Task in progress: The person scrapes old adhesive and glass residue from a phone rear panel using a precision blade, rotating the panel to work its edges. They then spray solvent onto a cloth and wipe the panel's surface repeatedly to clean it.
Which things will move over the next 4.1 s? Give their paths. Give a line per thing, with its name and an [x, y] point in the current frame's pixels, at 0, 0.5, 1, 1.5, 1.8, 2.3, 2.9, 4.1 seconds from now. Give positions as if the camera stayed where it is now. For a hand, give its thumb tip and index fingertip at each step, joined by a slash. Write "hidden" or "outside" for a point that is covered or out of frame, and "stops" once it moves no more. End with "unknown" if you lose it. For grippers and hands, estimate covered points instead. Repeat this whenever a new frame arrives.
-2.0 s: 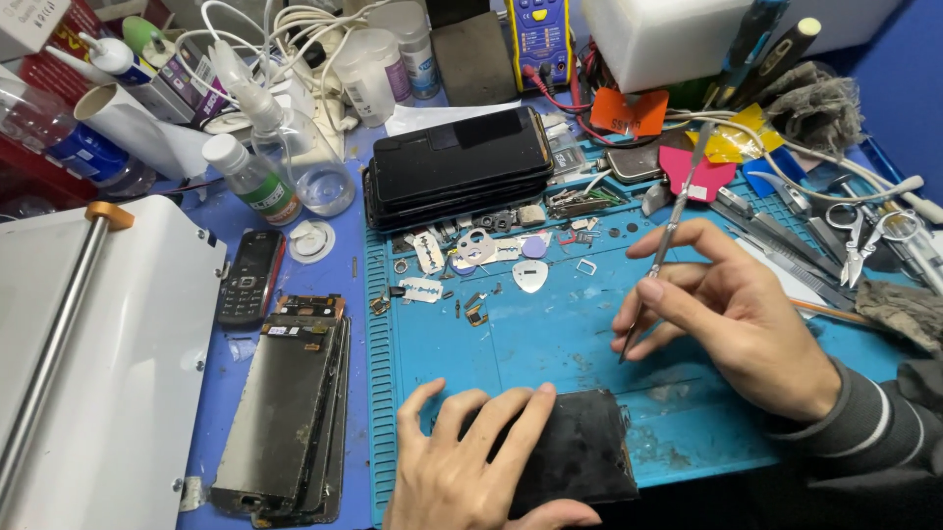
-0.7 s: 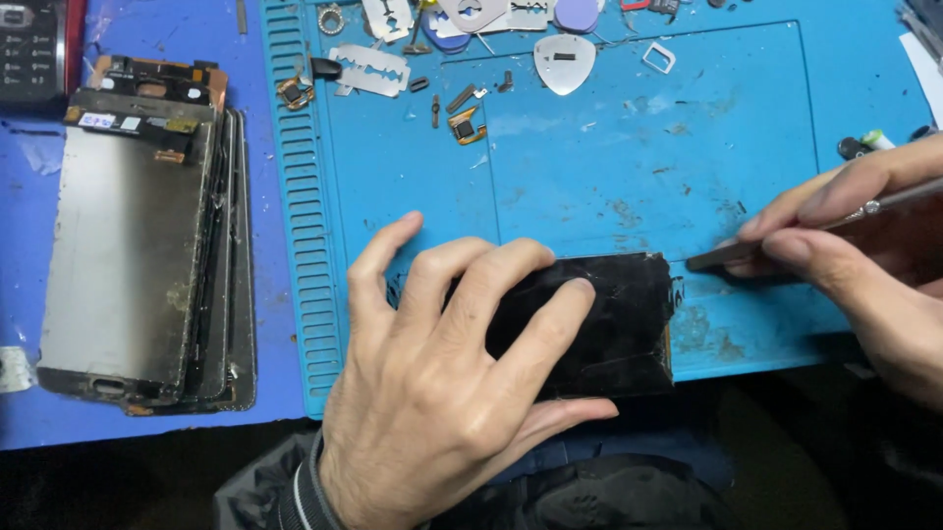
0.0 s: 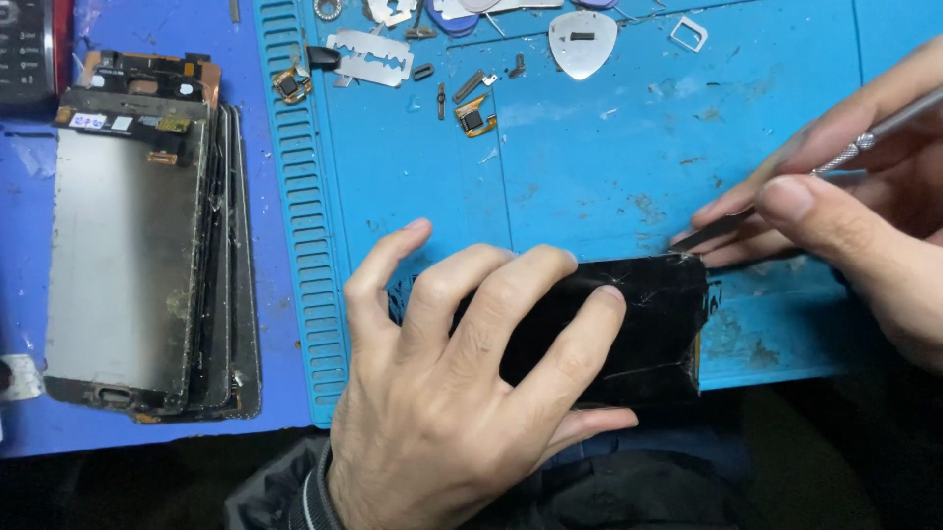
black phone panel: [560, 331] [577, 343] [593, 368] [602, 381] [601, 379] [600, 383] [582, 355] [603, 371]
double-ended metal spudger: [866, 141] [876, 138] [882, 112] [886, 133] [889, 141] [887, 152] outside [882, 197]
flat steel scalpel: hidden hidden hidden hidden [694, 160] [604, 463] outside hidden
left hand: [638, 397]/[613, 298] [641, 396]/[632, 294] [674, 445]/[636, 294] [676, 459]/[655, 308] [673, 462]/[655, 306] [674, 469]/[647, 310] [663, 426]/[645, 291] [667, 431]/[659, 309]
right hand: [792, 169]/[783, 115] [802, 176]/[806, 130] [820, 162]/[832, 105] [830, 178]/[832, 116] [824, 187]/[838, 130] [805, 198]/[829, 137] outside outside

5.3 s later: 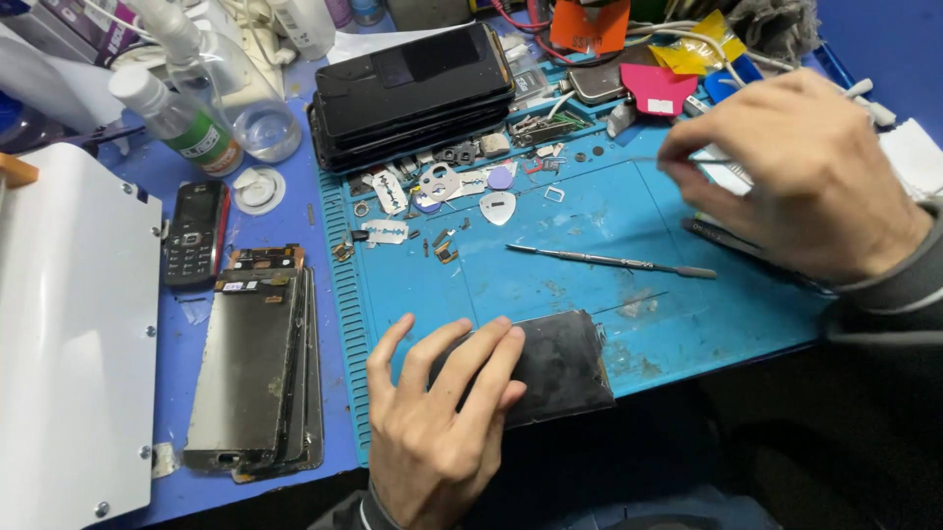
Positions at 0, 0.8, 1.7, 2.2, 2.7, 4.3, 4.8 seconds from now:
flat steel scalpel: hidden hidden [696, 303] [645, 309] [622, 268] [655, 309] [630, 304]
left hand: [517, 377]/[517, 331] [589, 434]/[567, 441] unknown
right hand: [677, 177]/[678, 163] [669, 469]/[631, 432] [729, 316]/[714, 291] [679, 324]/[656, 297] [642, 283]/[629, 262] [670, 326]/[659, 296] [641, 311]/[633, 294]

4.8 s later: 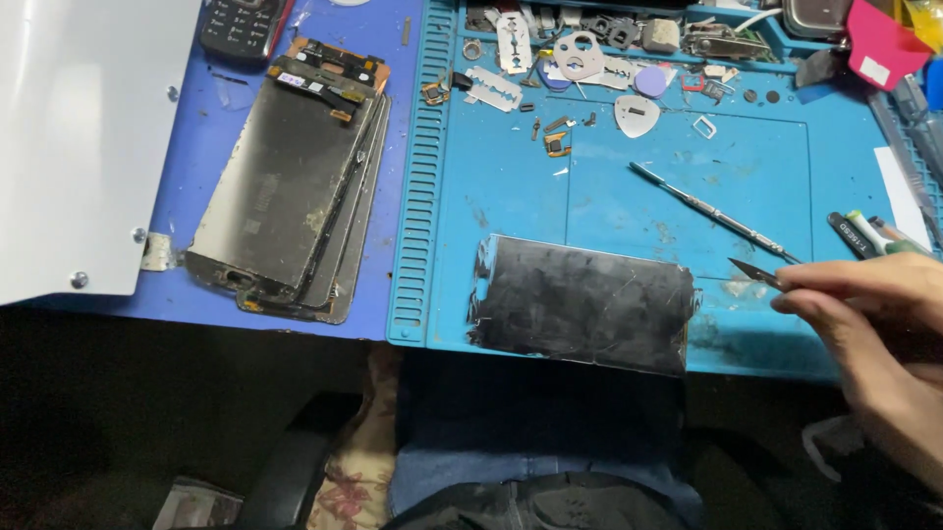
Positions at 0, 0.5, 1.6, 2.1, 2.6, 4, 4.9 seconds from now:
black phone panel: [584, 305] [584, 305] [582, 325] [581, 341] [594, 346] [586, 362] [579, 347]
flat steel scalpel: [781, 284] [732, 331] [937, 228] [922, 194] [823, 216] [820, 210] [829, 184]
right hand: [795, 297]/[787, 275] [746, 357]/[735, 316] [932, 231]/[884, 219] outside/[905, 227] [880, 188]/[838, 172] [777, 228]/[774, 196] [761, 241]/[762, 223]

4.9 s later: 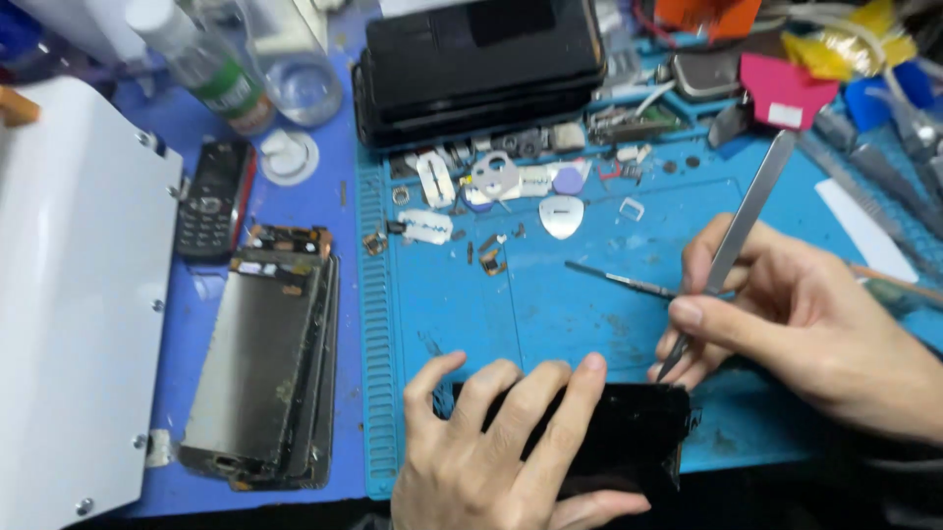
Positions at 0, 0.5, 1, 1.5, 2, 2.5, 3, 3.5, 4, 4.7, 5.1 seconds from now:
black phone panel: [567, 437] [589, 434] [584, 437] [586, 436] [583, 436] [571, 437] [578, 440] [576, 435] [573, 438] [581, 462] [591, 440]
flat steel scalpel: [732, 247] [734, 248] [729, 249] [726, 250] [719, 250] [711, 246] [719, 259] [733, 248] [720, 259] [697, 271] [696, 277]
left hand: [648, 484]/[598, 364] [575, 390]/[606, 367] [570, 391]/[599, 366] [571, 394]/[601, 367] [574, 401]/[602, 370] [658, 498]/[591, 362] [661, 505]/[589, 362] [656, 496]/[588, 360] [656, 509]/[590, 367] [622, 471]/[596, 382] [583, 413]/[607, 383]
right hand: [689, 312]/[687, 292] [684, 314]/[684, 299] [679, 316]/[678, 298] [676, 318]/[679, 302] [684, 308]/[657, 246] [685, 296]/[657, 258] [694, 290]/[674, 243] [708, 270]/[690, 227] [701, 286]/[696, 253] [679, 303]/[654, 273] [676, 306]/[648, 280]

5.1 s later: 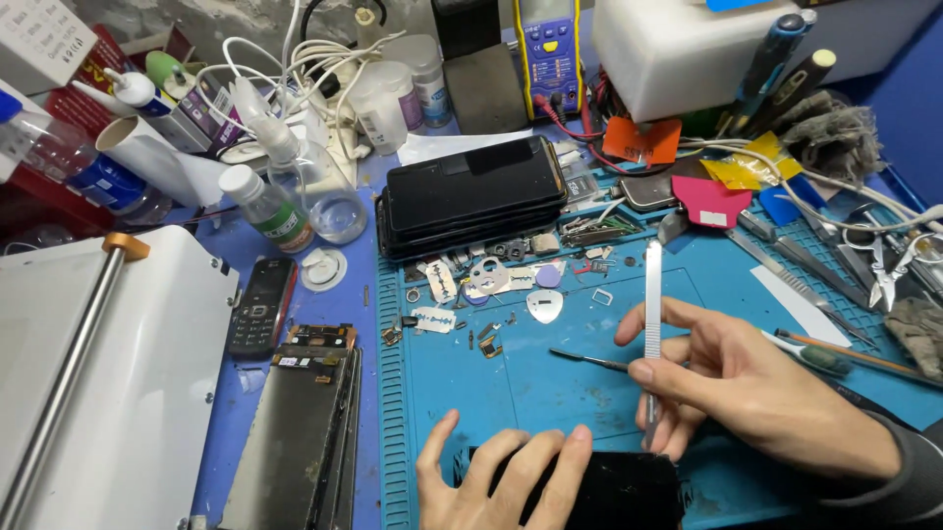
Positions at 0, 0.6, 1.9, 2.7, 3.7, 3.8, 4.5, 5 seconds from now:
black phone panel: [581, 493] [580, 494] [548, 495] [551, 501] [546, 498] [546, 499] [542, 494] [548, 500]
left hand: [572, 469]/[587, 436] [567, 469]/[586, 434] outside/[559, 424] outside/[559, 428] outside/[556, 429] outside/[557, 430] outside/[555, 426] outside/[558, 427]
right hand: [638, 364]/[617, 345] [637, 370]/[624, 355] [647, 367]/[639, 345] [637, 373]/[630, 350] [641, 364]/[639, 338] stops

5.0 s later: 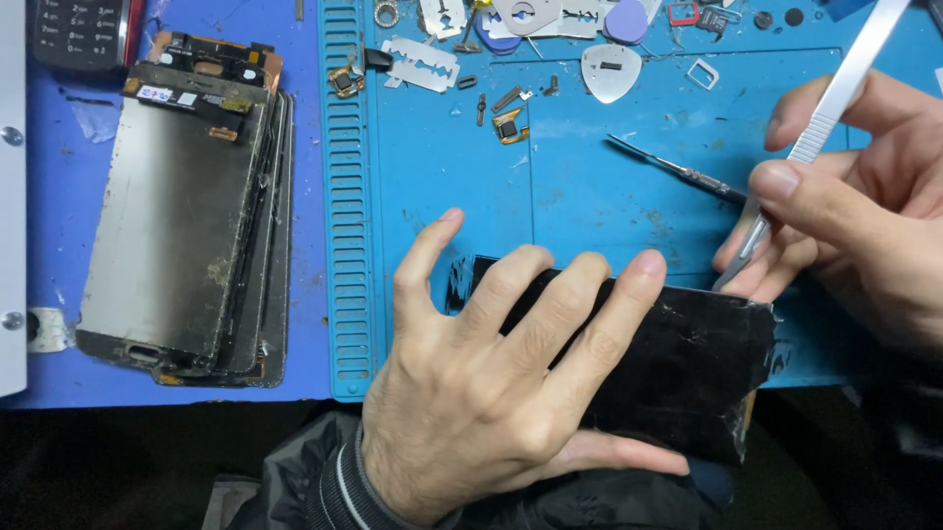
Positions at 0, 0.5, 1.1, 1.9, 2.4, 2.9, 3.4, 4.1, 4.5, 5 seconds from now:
black phone panel: [610, 359] [613, 359] [615, 362] [617, 362] [617, 362] [616, 364] [612, 363] [608, 365] [602, 356] [591, 330]
flat steel scalpel: [815, 132] [807, 137] [798, 141] [794, 143] [789, 143] [792, 143] [801, 141] [802, 135] [844, 129] [937, 166]
left hand: [695, 459]/[652, 259] [695, 454]/[654, 262] [698, 458]/[654, 263] [695, 455]/[656, 265] [689, 459]/[659, 264] [685, 461]/[658, 267] [686, 463]/[654, 265] [686, 463]/[652, 265] [690, 452]/[643, 258] [686, 402]/[618, 234]
right hand: [778, 170]/[774, 129] [765, 174]/[761, 130] [760, 176]/[744, 129] [754, 181]/[738, 146] [751, 181]/[729, 152] [756, 183]/[730, 154] [763, 175]/[763, 154] [756, 183]/[762, 146] [781, 181]/[801, 142] [788, 206]/[835, 179]

